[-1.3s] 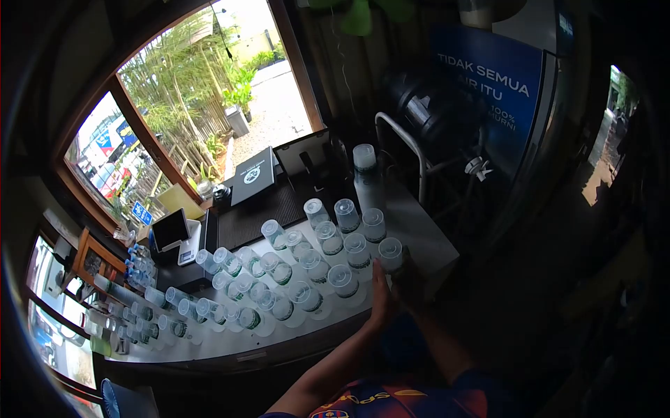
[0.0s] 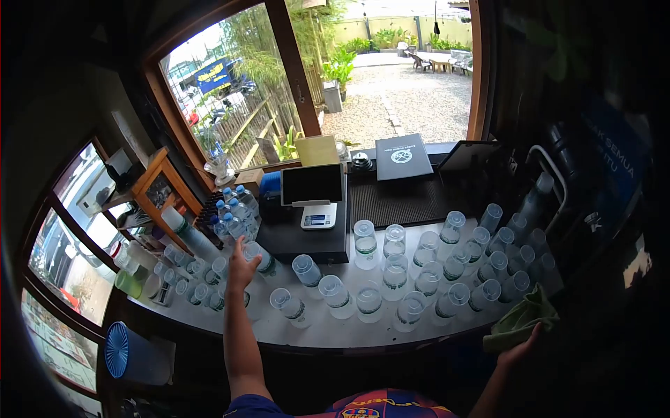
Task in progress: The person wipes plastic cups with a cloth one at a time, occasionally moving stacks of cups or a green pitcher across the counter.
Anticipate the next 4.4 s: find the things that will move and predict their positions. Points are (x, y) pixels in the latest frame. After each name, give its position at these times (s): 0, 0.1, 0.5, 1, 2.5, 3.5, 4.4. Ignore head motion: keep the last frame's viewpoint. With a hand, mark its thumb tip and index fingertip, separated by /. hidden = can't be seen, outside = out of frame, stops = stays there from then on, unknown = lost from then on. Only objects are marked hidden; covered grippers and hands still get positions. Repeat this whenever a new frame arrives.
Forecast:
green cloth: (521, 320) (516, 325) (505, 317) (534, 305) (528, 376) (553, 350) (543, 247)
clear plastic cup with green logo: (261, 259) (259, 259) (254, 258) (206, 220) (483, 377) (541, 338) (533, 237)
left hand: (260, 257)/(242, 236) (258, 257)/(240, 235) (251, 253)/(235, 231) (199, 217)/(161, 202) (532, 397)/(523, 361) (540, 366)/(540, 350) (515, 327)/(510, 319)
right hand: (542, 326)/(536, 315) (537, 330)/(531, 317) (523, 321)/(518, 309) (551, 311)/(541, 298) (507, 395)/(532, 357) (548, 349)/(544, 340) (535, 252)/(546, 240)

